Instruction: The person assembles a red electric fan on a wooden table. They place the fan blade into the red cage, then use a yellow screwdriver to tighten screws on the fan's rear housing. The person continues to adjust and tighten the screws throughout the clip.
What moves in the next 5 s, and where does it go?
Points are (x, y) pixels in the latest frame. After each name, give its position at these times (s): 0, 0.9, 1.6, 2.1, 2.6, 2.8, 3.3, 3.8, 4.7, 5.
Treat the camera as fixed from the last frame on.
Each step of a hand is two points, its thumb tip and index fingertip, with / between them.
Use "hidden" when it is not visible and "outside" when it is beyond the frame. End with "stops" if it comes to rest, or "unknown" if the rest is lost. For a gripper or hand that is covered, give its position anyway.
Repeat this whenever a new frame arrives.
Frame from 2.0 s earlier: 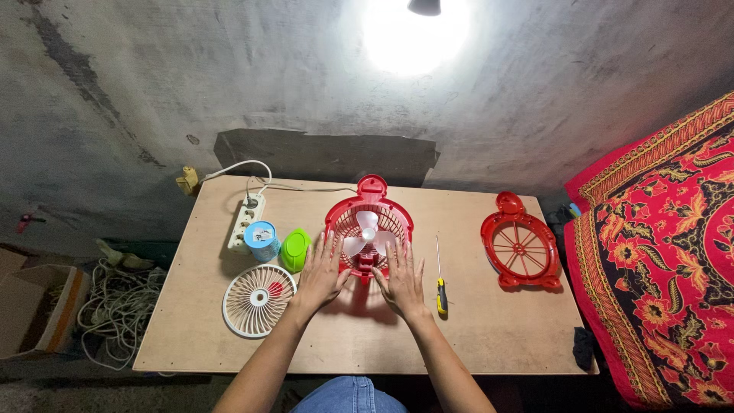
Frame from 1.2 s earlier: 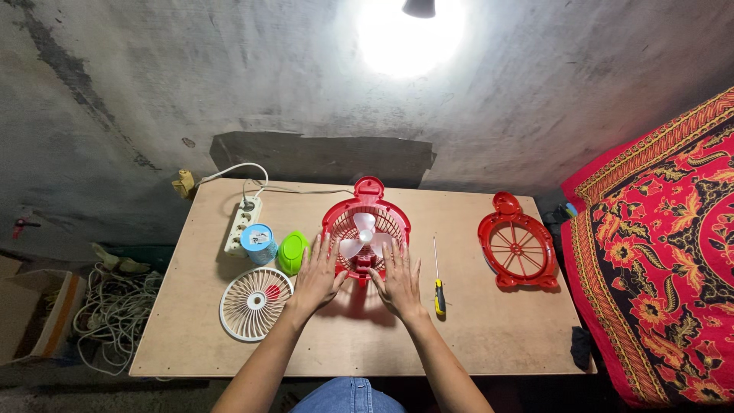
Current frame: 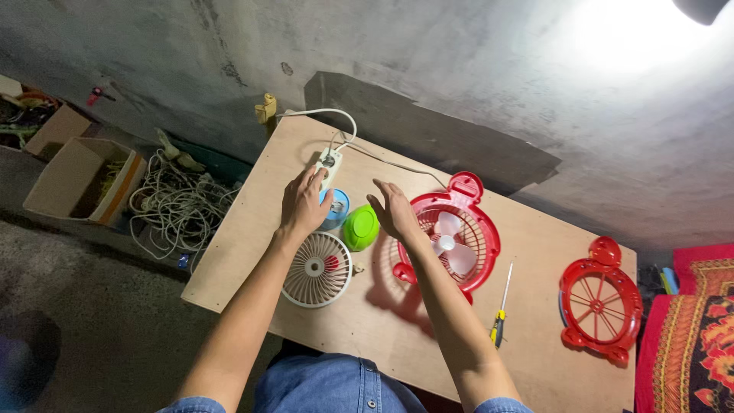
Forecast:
translucent white fan blade: (446, 243) (446, 243) (446, 243) (446, 243) (446, 243) (446, 243) (446, 243) (434, 256) (435, 242) (434, 246)
grey fan plug with cord: (328, 161) (324, 149) (325, 154) (328, 142) (347, 181) (349, 187) stops
left hand: (329, 193)/(321, 172) (319, 184)/(310, 169) (326, 191)/(314, 180) (325, 189)/(317, 169) (329, 188)/(320, 173) (331, 174)/(321, 157) (427, 246)/(422, 230) (430, 249)/(424, 252) (426, 237)/(417, 236) (429, 243)/(418, 243)
right hand: (369, 198)/(376, 180) (324, 154)/(325, 150) (326, 158)/(326, 154) (322, 149)/(328, 145) (356, 188)/(361, 172) (379, 197)/(387, 185) (453, 255)/(454, 251) (438, 257)/(439, 257) (449, 271)/(476, 240) (452, 276)/(476, 243)

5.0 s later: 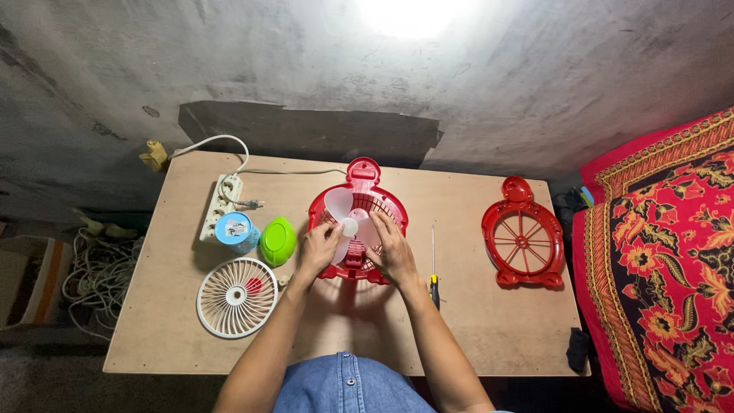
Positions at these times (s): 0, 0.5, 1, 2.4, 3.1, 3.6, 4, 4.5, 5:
translucent white fan blade: (349, 227) (401, 228) (474, 249) (529, 256) stops
yellow and black screwdriver: (435, 289) (435, 289) (435, 289) (443, 297) (443, 251) (444, 216) (434, 197) (406, 197) (390, 199)
red fan body with rear cage and motor: (358, 226) (358, 226) (358, 226) (358, 226) (358, 226) (358, 226) (363, 231) (362, 251) (366, 250)
left hand: (341, 227)/(336, 231) (381, 254)/(375, 215) (454, 272)/(449, 238) (457, 254)/(449, 227) (405, 240)/(420, 221) (375, 222)/(379, 213) (371, 222)/(378, 213) (374, 264)/(358, 226) (379, 272)/(359, 232)
right hand: (367, 248)/(372, 211) (407, 257)/(430, 228) (479, 277)/(504, 252) (440, 277)/(450, 264) (436, 251)/(430, 241) (442, 225)/(471, 207) (419, 202)/(435, 187) (391, 201)/(401, 189) (377, 203)/(385, 196)

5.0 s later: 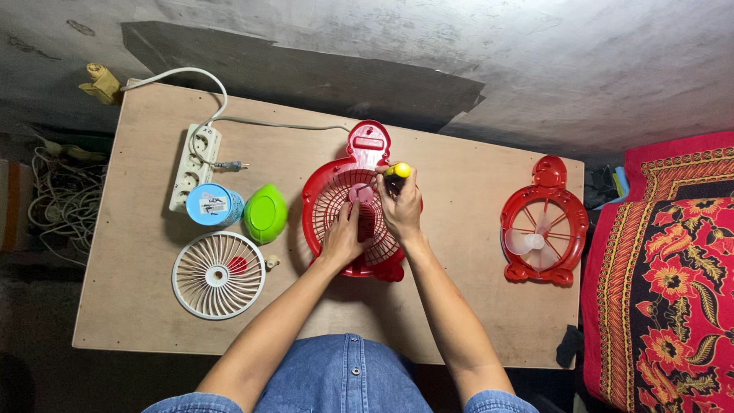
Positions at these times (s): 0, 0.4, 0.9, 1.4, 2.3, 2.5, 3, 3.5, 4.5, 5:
yellow and black screwdriver: (397, 176) (393, 175) (394, 182) (381, 190) (358, 180) (357, 183) (359, 175) (368, 163) (370, 177) (370, 168)
left hand: (372, 243)/(353, 197) (372, 245)/(353, 200) (370, 222)/(352, 198) (355, 193)/(358, 187) (364, 191)/(364, 171) (369, 184)/(372, 171) (369, 187)/(371, 170) (369, 175)/(367, 167) (367, 186)/(366, 154) (371, 180)/(364, 158)
right hand: (379, 175)/(389, 168) (376, 174)/(386, 165) (378, 182)/(389, 170) (366, 191)/(374, 179) (368, 166)/(367, 161) (363, 169)/(360, 160) (368, 164)/(370, 160) (356, 167)/(383, 162) (368, 181)/(369, 158) (361, 169)/(371, 155)

